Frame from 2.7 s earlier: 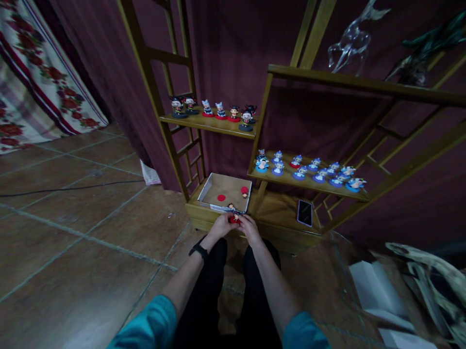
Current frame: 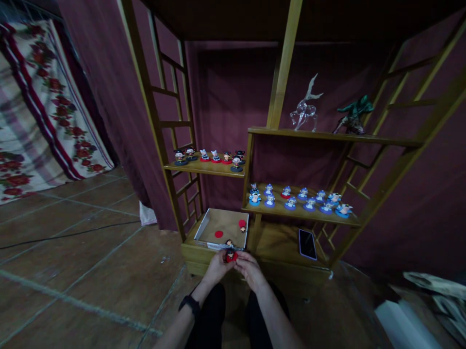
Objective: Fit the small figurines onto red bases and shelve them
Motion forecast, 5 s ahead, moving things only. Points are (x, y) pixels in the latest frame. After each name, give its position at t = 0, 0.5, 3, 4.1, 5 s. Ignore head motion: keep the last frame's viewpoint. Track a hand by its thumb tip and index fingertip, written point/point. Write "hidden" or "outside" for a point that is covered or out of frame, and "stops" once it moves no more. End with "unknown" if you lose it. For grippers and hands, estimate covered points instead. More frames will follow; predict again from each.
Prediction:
black-haired figurine in red: (230, 253) (226, 253) (216, 160) (221, 163) (221, 163)
round red base: (231, 258) (228, 257) (218, 168) (222, 168) (222, 168)
left hand: (236, 264)/(236, 257) (232, 260)/(231, 254) (220, 169)/(213, 158) unknown
right hand: (238, 261)/(237, 255) (239, 258)/(238, 255) (241, 259)/(238, 257) (242, 240)/(239, 239) (241, 239)/(242, 232)

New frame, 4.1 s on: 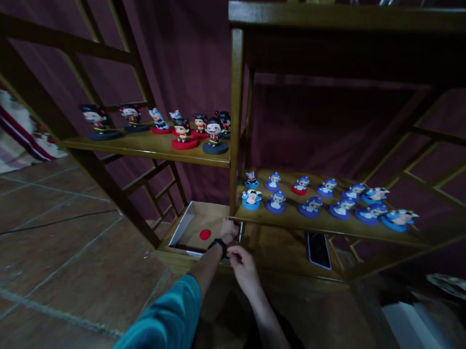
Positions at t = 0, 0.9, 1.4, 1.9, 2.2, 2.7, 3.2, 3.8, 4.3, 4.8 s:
black-haired figurine in red: hidden (225, 237) (222, 253) (231, 262) (234, 264) (233, 266) (232, 266) (228, 268) stops
round red base: hidden (227, 227) (217, 248) (214, 267) (221, 276) stops
right hand: (231, 255)/(227, 252) (230, 253)/(232, 241) (220, 261)/(221, 249) (232, 271)/(234, 262) (233, 275)/(235, 262) (230, 277)/(234, 262) (229, 275)/(232, 262) (225, 279)/(225, 266) (224, 279)/(226, 262) (227, 283)/(228, 268)

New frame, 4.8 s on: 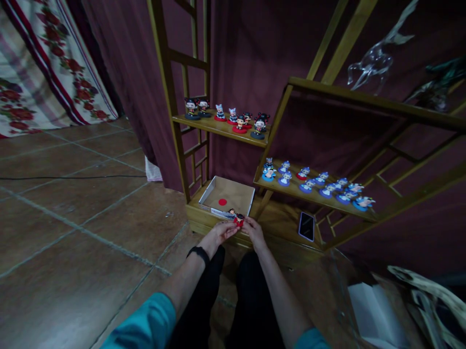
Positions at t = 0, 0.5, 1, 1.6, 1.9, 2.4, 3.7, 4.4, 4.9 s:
round red base: (238, 223) (239, 225) (238, 228) (238, 229) (237, 230) stops
right hand: (243, 223)/(243, 218) (242, 223)/(242, 220) (240, 225)/(240, 221) stops

